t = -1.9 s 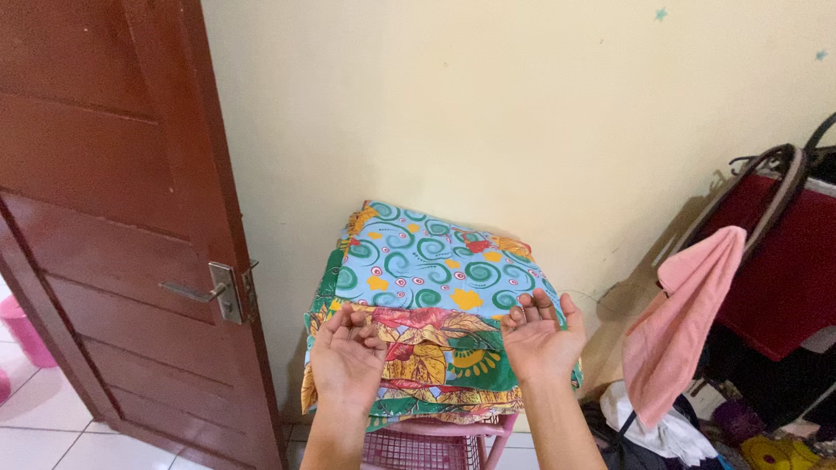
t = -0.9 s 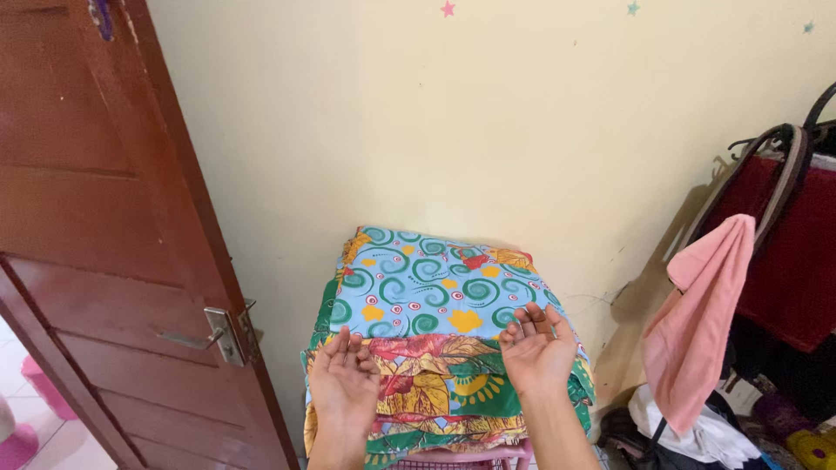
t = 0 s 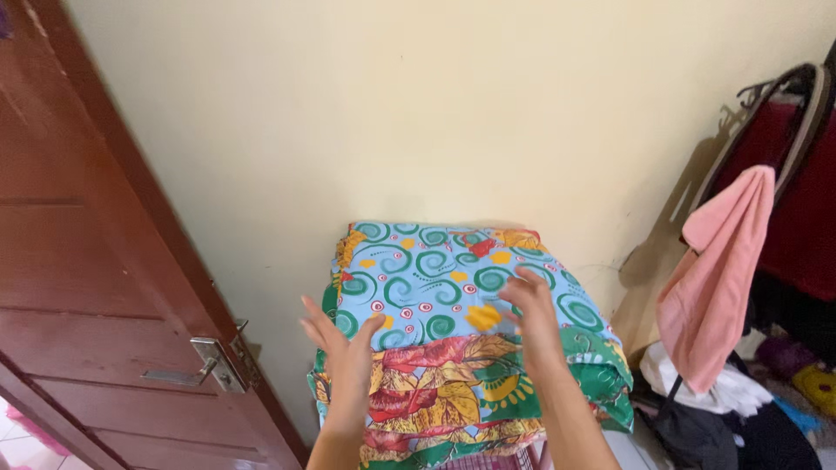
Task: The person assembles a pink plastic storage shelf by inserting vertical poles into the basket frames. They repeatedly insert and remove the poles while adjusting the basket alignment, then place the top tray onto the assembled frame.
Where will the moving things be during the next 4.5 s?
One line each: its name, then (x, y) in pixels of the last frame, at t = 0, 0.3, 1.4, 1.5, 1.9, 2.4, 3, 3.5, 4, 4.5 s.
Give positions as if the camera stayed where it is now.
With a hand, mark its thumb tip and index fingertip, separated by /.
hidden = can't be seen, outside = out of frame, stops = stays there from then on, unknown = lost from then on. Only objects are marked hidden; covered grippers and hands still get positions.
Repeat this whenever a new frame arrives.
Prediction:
folded colorful patterned blanket: (457, 333) (457, 333) (465, 332) (470, 330) (537, 332) (746, 385) (684, 453) stops
pink plastic top tray: outside outside outside outside outside outside outside outside (472, 317) (461, 314)
pink plastic basket shelf frame: (496, 461) (496, 461) (496, 461) (496, 461) (496, 461) (496, 461) (496, 461) (496, 461) (496, 461) (469, 416)
left hand: (380, 316)/(303, 300) (359, 305)/(294, 303) (357, 338)/(346, 354) (361, 327)/(350, 340) (426, 299)/(411, 299) (626, 307)/(602, 300) (674, 346)/(638, 325) (455, 360)/(436, 340) (369, 393)/(343, 368) (366, 392)/(334, 378)
right hand: (510, 293)/(514, 272) (536, 290)/(566, 251) (560, 294)/(551, 293) (569, 286)/(559, 287) (663, 301)/(664, 288) outside outside (624, 355)/(615, 345) (557, 368)/(574, 337) (551, 359)/(563, 348)

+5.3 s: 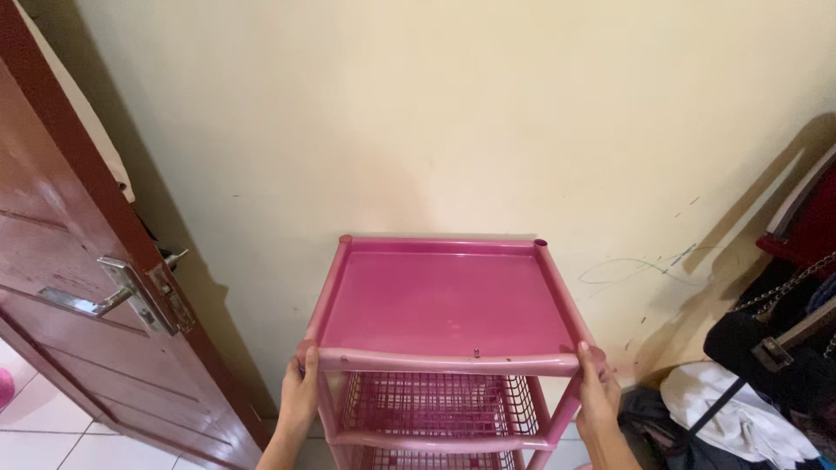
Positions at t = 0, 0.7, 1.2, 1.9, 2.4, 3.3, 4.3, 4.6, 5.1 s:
pink plastic top tray: (444, 303) (445, 306) (445, 310) (460, 331) (454, 346) (454, 368) (466, 383) (465, 389) (476, 395)
pink plastic basket shelf frame: (431, 418) (440, 431) (442, 438) (448, 464) outside outside outside outside outside
left hand: (311, 350)/(305, 356) (297, 360)/(311, 345) (302, 352)/(296, 366) (354, 370)/(340, 367) (520, 443)/(458, 443) outside/(432, 458) outside/(374, 439) (385, 463)/(360, 435) (389, 453)/(378, 424)
right hand: (584, 347)/(577, 352) (581, 346)/(574, 343) (588, 353)/(576, 359) (591, 410)/(592, 409) (559, 454)/(559, 450) (595, 431)/(577, 424) (595, 424)/(590, 433) (587, 436)/(595, 452) (570, 435)/(574, 450)

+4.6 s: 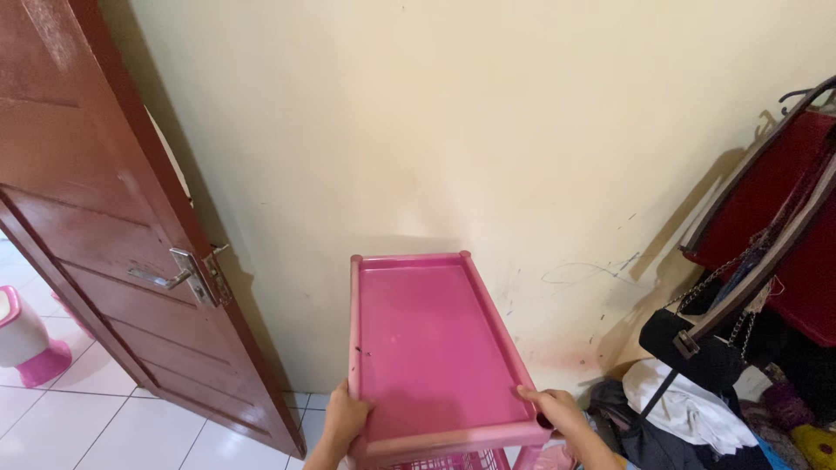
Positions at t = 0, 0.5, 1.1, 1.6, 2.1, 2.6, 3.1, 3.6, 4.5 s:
pink plastic top tray: (434, 352) (442, 358) (420, 341) (419, 330) (418, 343) (428, 348) (425, 347) (425, 350) (434, 319)
pink plastic basket shelf frame: (451, 461) (418, 456) (378, 450) (479, 404) (460, 428) (461, 433) (430, 451) (428, 466) (424, 460)
pink plastic pole: hidden hidden hidden hidden hidden (539, 394) (539, 403) (536, 421) (543, 416)
left hand: (371, 401)/(354, 382) (373, 393)/(367, 375) (395, 377)/(362, 339) (390, 403)/(333, 390) (349, 403)/(308, 380) (338, 401)/(314, 365) (325, 395)/(306, 358) (321, 398)/(308, 355) (315, 364)/(314, 345)
right hand: (520, 388)/(531, 404) (510, 389)/(516, 404) (468, 385)/(477, 400) (440, 379)/(446, 393) (521, 336)/(513, 345) (554, 356)/(555, 347) (554, 351)/(546, 351) (551, 355)/(548, 354) (571, 356)/(570, 348)

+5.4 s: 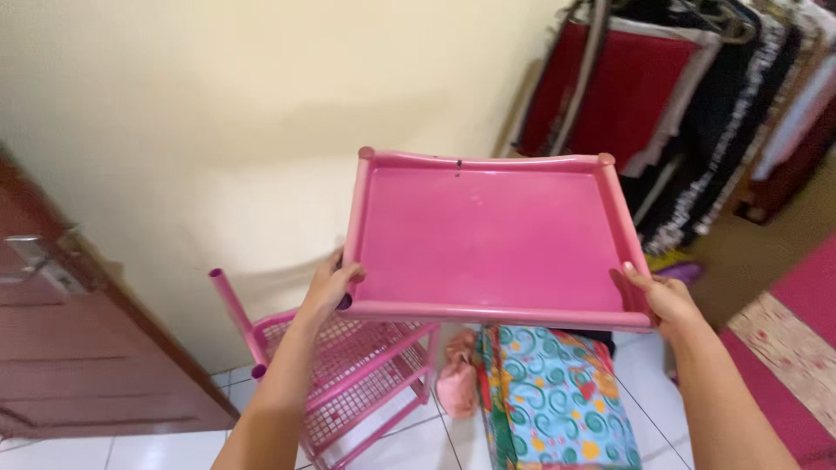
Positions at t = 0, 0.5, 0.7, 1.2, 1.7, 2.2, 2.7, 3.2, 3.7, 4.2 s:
pink plastic top tray: (490, 239) (621, 321) (615, 351) (585, 374) (560, 400) (538, 392) (512, 366) stops
left hand: (357, 265)/(357, 250) (495, 321)/(490, 302) (503, 356)/(503, 333) (497, 380)/(489, 349) (486, 401)/(485, 375) (484, 402)/(481, 384) (487, 384)/(484, 361) (447, 354)/(445, 332) (381, 359)/(371, 338) (374, 354)/(368, 337)
right hand: (627, 269)/(625, 280) (773, 381)/(776, 405) (747, 408)/(757, 437) (685, 424)/(692, 445) (632, 439)/(645, 462) (599, 431)/(606, 434) (571, 428)/(579, 419) (524, 352)/(525, 329) (429, 310)/(443, 284) (413, 296)/(415, 294)

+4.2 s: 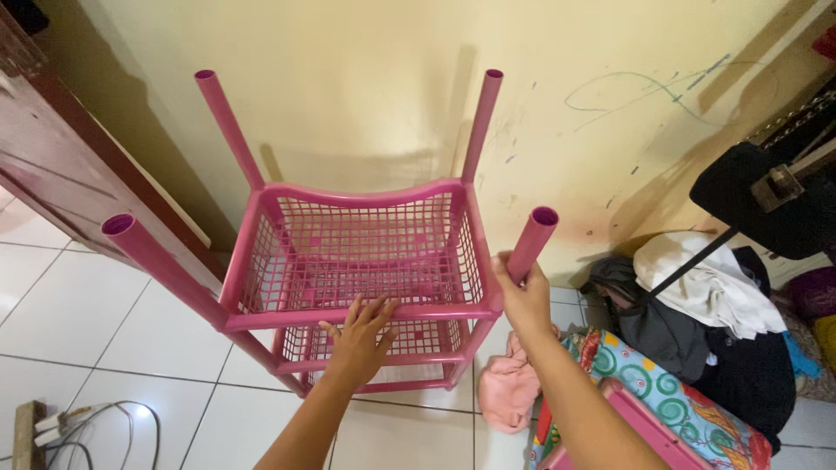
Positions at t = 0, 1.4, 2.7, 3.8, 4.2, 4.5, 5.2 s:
pink plastic pole: (525, 252) (537, 328) (552, 334) (569, 337) (565, 355) (564, 363) (561, 369)
left hand: (395, 331)/(396, 300) (398, 367)/(396, 342) (451, 380)/(433, 356) (470, 397)/(449, 371) (467, 406)/(450, 380) stops
right hand: (496, 262)/(501, 259) (504, 315)/(509, 327) (523, 330)/(527, 330) (529, 338)/(528, 340) (517, 355)/(533, 374) (525, 364)/(529, 378) (524, 374)/(534, 387)

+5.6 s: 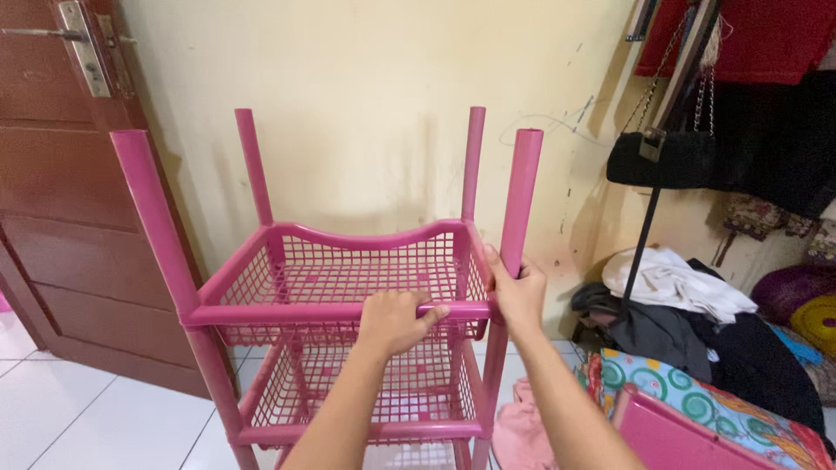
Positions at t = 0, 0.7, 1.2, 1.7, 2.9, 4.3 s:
pink plastic pole: (516, 215) (536, 218) (531, 213) (539, 200) (701, 410) hidden
left hand: (449, 310)/(428, 301) (458, 324)/(438, 314) (459, 319)/(438, 307) (460, 314)/(440, 307) (514, 295)/(504, 273) (523, 319)/(499, 270)
right hand: (489, 250)/(491, 269) (512, 252)/(524, 289) (502, 239)/(508, 254) (502, 236)/(516, 267) (693, 443)/(715, 424) (616, 317)/(626, 302)

